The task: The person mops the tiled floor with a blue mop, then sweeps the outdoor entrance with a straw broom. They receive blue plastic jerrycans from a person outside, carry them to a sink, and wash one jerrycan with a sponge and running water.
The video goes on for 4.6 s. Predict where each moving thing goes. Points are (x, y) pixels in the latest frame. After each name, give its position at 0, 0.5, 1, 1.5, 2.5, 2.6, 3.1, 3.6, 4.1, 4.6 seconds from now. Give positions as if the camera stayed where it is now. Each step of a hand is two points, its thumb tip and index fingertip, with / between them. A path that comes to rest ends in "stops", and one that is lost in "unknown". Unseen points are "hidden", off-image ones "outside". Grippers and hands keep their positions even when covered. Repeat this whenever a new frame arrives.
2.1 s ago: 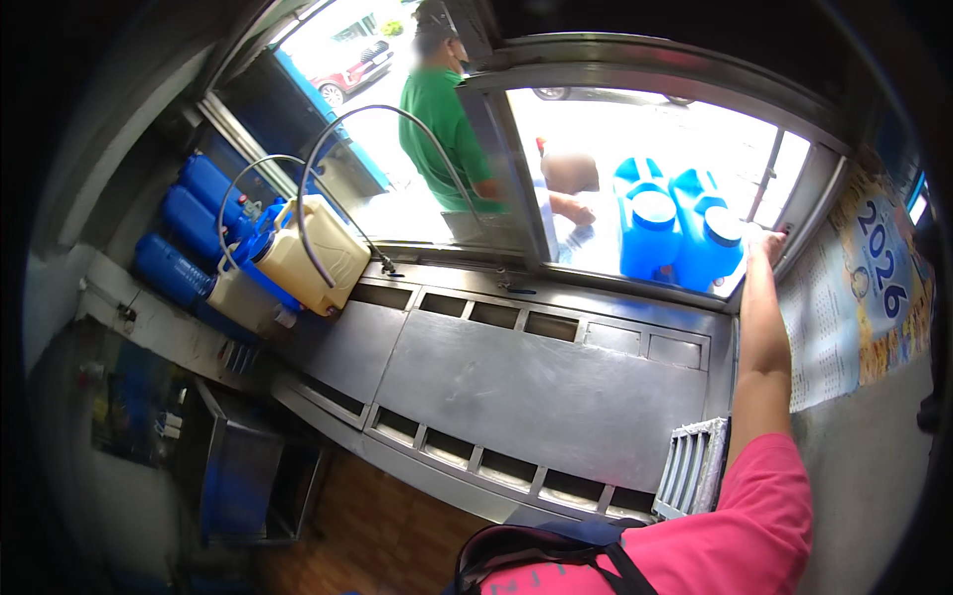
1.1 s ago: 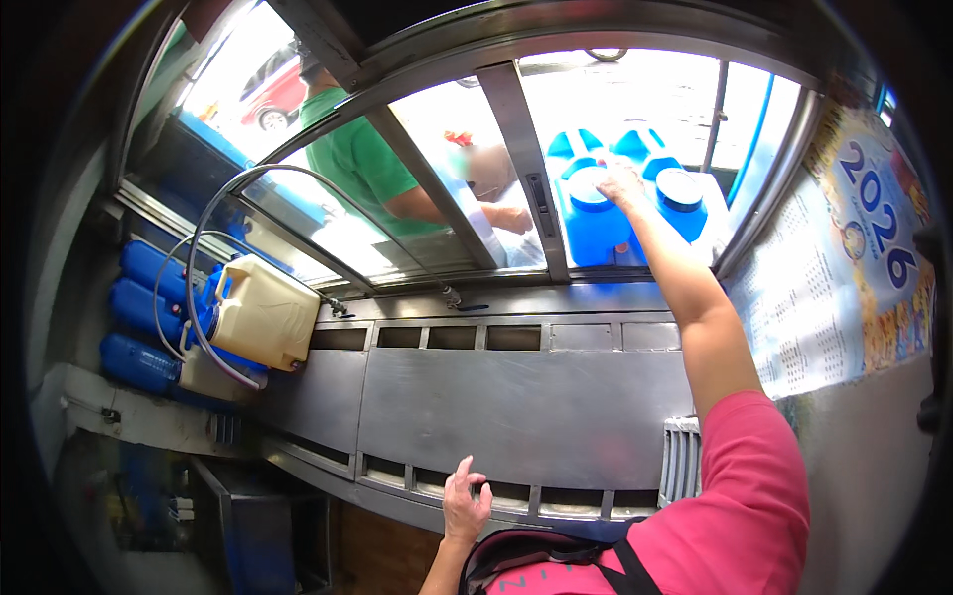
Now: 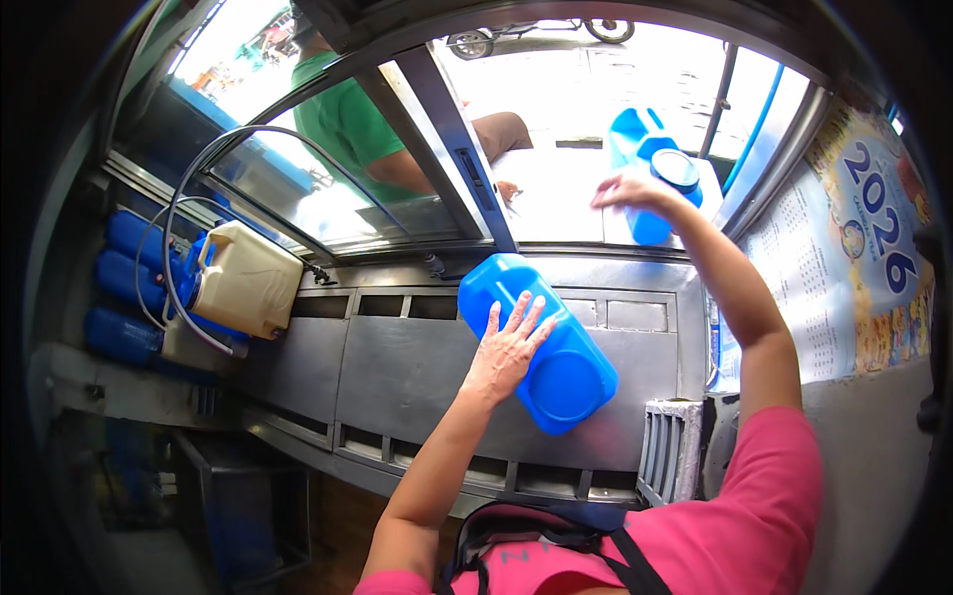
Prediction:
blue plastic jerrycan with blue cap: (538, 342) (487, 400) (383, 435) (377, 436) (367, 452) (367, 452) (339, 521) outside outside (161, 565)
blue plastic jerrycan with dark cap: (652, 173) (643, 188) (523, 349) (459, 436) (459, 436) (459, 436) (457, 442) (338, 466) (217, 447) (221, 405)
metal-framed sliding glass window: (384, 164) (384, 164) (384, 164) (382, 168) (533, 131) (537, 132) (541, 156) (541, 156) (541, 156) hidden
left hand: (529, 344)/(553, 318) (470, 451)/(471, 418) (377, 434)/(350, 440) (376, 440)/(352, 438) (375, 441)/(358, 440) (375, 441)/(358, 440) (345, 520)/(336, 510) outside outside (190, 590)/(190, 594)
right hand: (588, 210)/(594, 198) (645, 200)/(665, 159) (608, 349)/(552, 323) (459, 271)/(440, 250) (628, 107)/(667, 93) (632, 109)/(671, 94) (467, 427)/(492, 366) (325, 428)/(321, 406) (214, 426)/(209, 413) (216, 387)/(216, 378)

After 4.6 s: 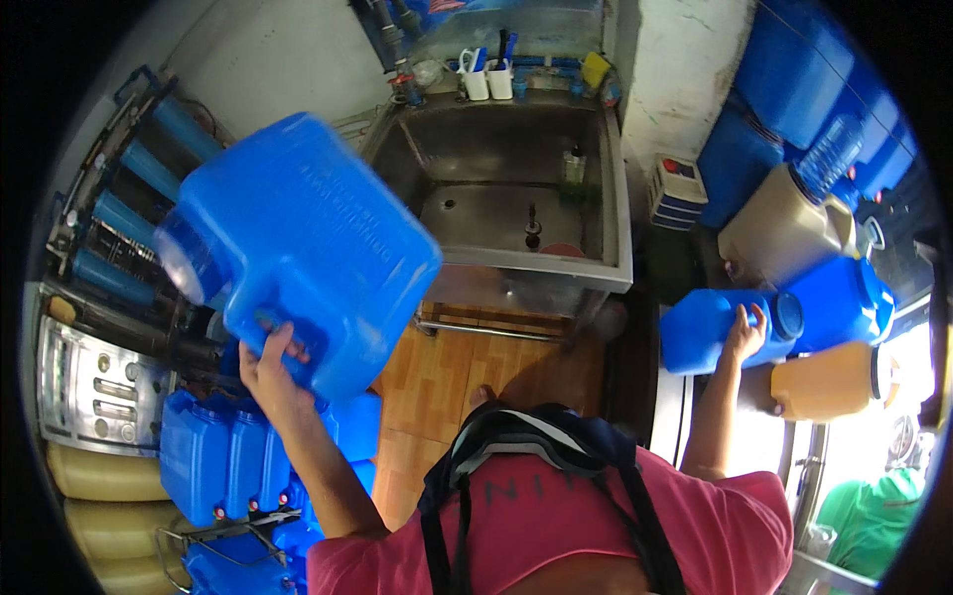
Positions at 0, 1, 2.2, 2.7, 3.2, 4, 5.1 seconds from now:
blue plastic jerrycan with blue cap: (305, 253) (465, 217) (459, 186) (459, 186) (459, 186) (459, 186) (479, 184)
blue plastic jerrycan with dark cap: (724, 330) (706, 278) stops
yellow and green sponge: hidden (540, 262) (540, 262) (540, 262) (540, 262) (556, 269) (571, 153)
left hand: (283, 324)/(270, 321) (463, 234)/(458, 224) (448, 201)/(441, 199) (490, 193)/(486, 191) (461, 164)/(459, 185) (434, 109)/(421, 114) (459, 248)/(458, 203)
right hand: (743, 308)/(753, 307) (603, 80)/(627, 50) (501, 106)/(494, 132) (459, 139)/(457, 147) (513, 116)/(504, 123) (553, 292)/(557, 295) (583, 146)/(584, 157)

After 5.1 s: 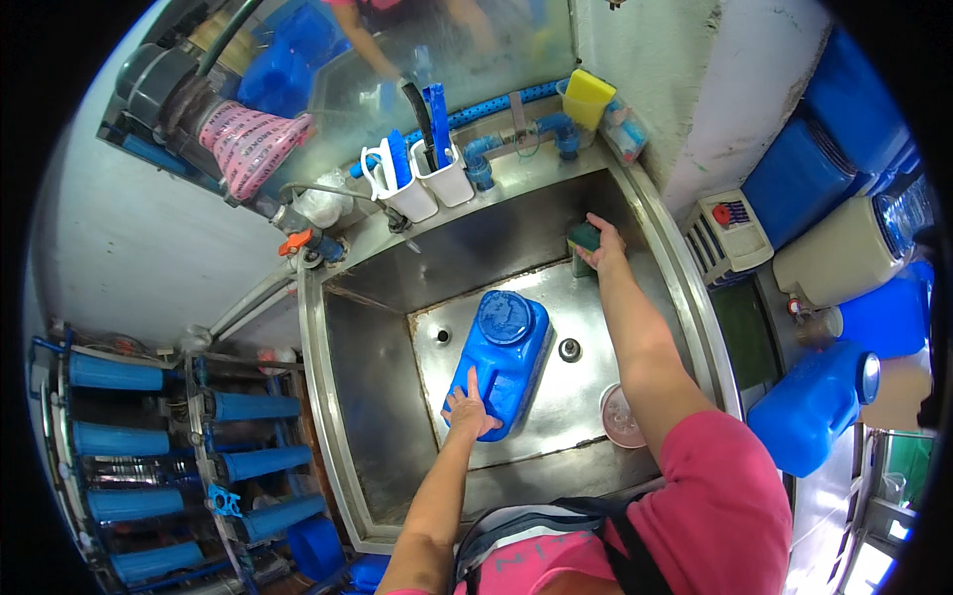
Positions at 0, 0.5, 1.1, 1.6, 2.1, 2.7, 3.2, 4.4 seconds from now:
blue plastic jerrycan with blue cap: (497, 364) (495, 364) (480, 374) (481, 377) (476, 385) (472, 387) (473, 388) (417, 433)
yellow and green sponge: (584, 238) (579, 239) (507, 329) (439, 417) (470, 421) (452, 393) (494, 385) (464, 366)
left hand: (501, 427)/(468, 367) (502, 426)/(469, 368) (504, 424)/(460, 370) (505, 418)/(454, 389) (493, 427)/(455, 387) (493, 429)/(454, 385) (504, 393)/(486, 369) (440, 411)/(432, 388)
right hand: (588, 211)/(590, 222) (590, 215)/(590, 226) (538, 302)/(532, 297) (488, 402)/(463, 397) (521, 423)/(499, 416) (517, 413)/(485, 397) (542, 373)/(518, 363) (515, 315)/(501, 302)

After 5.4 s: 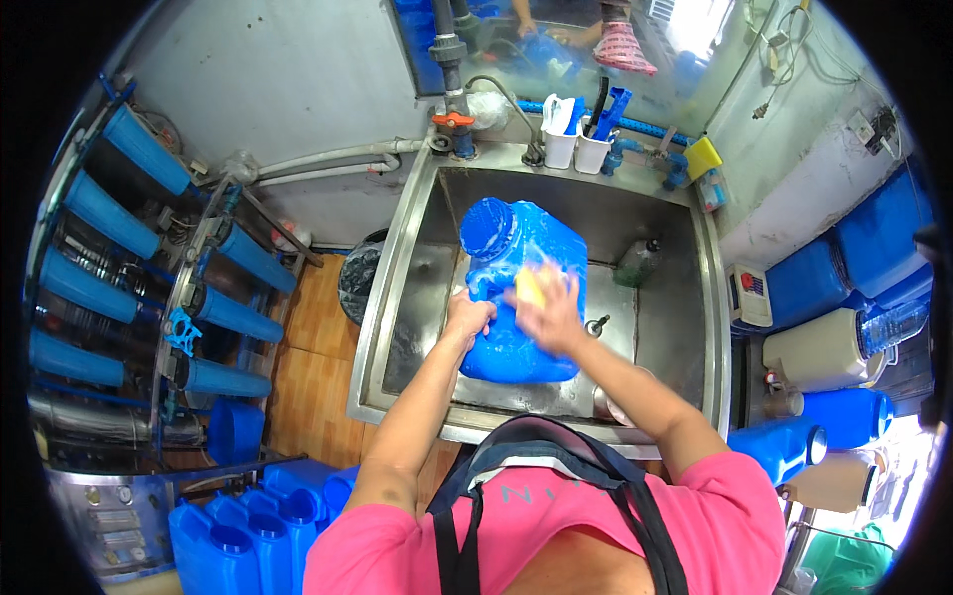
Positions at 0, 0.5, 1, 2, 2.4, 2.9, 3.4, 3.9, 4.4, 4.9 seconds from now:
blue plastic jerrycan with blue cap: (524, 292) (500, 287) (516, 342) (530, 320) (509, 318) (513, 316) (517, 314) (531, 307) (503, 311) (489, 352)
yellow and green sponge: (530, 286) (557, 322) hidden hidden hidden hidden hidden hidden hidden (504, 330)
left hand: (493, 312)/(490, 302) (475, 311)/(466, 310) (496, 352)/(504, 336) (546, 321)/(539, 302) (521, 316)/(510, 306) (507, 307)/(503, 306) (518, 302)/(514, 298) (521, 314)/(516, 305) (487, 307)/(484, 311) (478, 335)/(449, 329)
right hand: (526, 310)/(521, 285) (559, 335)/(549, 315) (568, 288)/(563, 286) (570, 243)/(567, 243) (564, 243)/(557, 243) (557, 270)/(559, 264) (547, 270)/(548, 255) (569, 242)/(562, 244) (530, 310)/(528, 290) (503, 347)/(493, 332)

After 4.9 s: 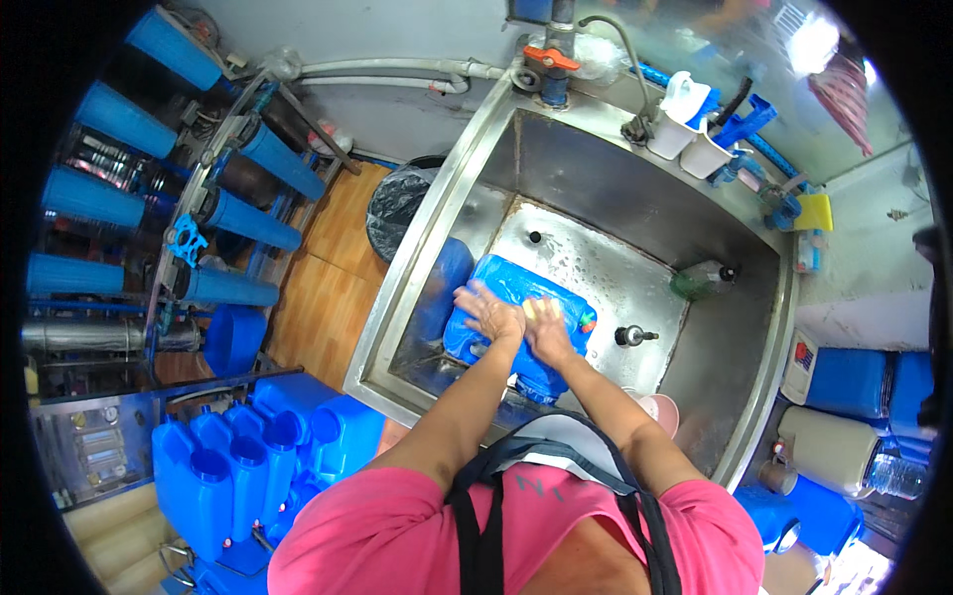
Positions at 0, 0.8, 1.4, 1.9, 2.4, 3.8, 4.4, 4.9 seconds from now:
blue plastic jerrycan with blue cap: (518, 327) (508, 333) (511, 329) (515, 329) hidden (524, 338) (525, 343) (523, 354)
yellow and green sponge: (542, 308) (550, 327) (555, 341) (580, 322) (601, 305) (584, 286) (476, 302) (542, 316)
left hand: (512, 306)/(481, 290) (538, 366)/(509, 298) (539, 362)/(502, 295) (529, 370)/(502, 295) unknown
right hand: (535, 327)/(529, 307) (506, 259)/(504, 259) (561, 350)/(550, 334) (589, 310)/(595, 304) (596, 314)/(609, 298) (576, 294)/(579, 294) (486, 323)/(474, 314) (464, 304)/(473, 303)

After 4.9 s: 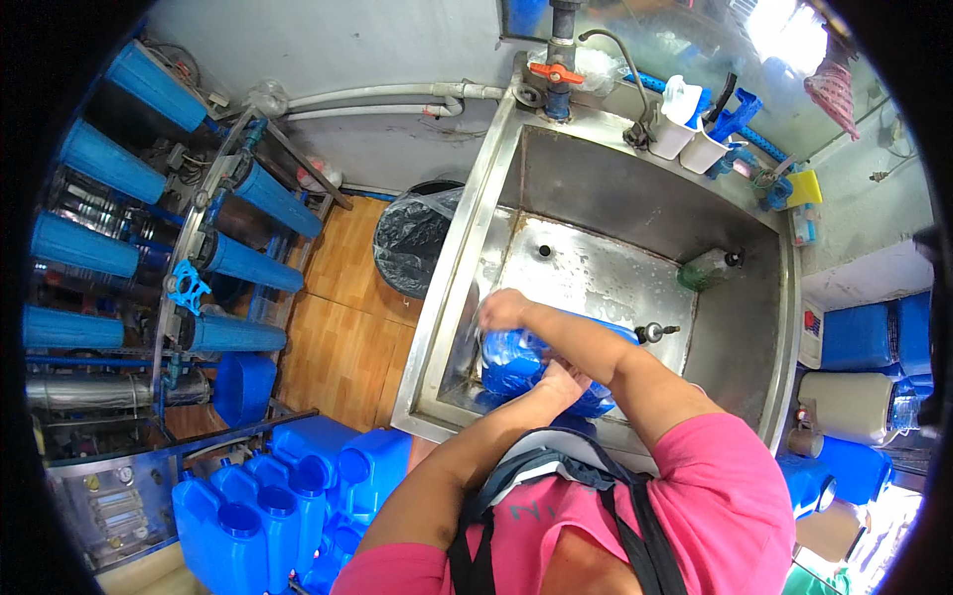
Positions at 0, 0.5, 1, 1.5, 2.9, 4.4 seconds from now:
blue plastic jerrycan with blue cap: (554, 366) (550, 352) (547, 341) stops
yellow and green sponge: (569, 326) (623, 331) (634, 313) (624, 323) (679, 409) (679, 409)
white scrub brush with blue bristles: (685, 101) (685, 101) (685, 101) (685, 101) (678, 91) (605, 360)
left hand: (580, 379)/(585, 363) (571, 366)/(585, 342) (560, 357)/(577, 309) (559, 353)/(576, 312) (577, 362)/(581, 332) (577, 350)/(585, 315)
right hand: (488, 324)/(496, 323) (617, 334)/(613, 331) (618, 324)/(621, 311) (628, 330)/(624, 322) (665, 101)/(670, 85) (600, 348)/(606, 356)

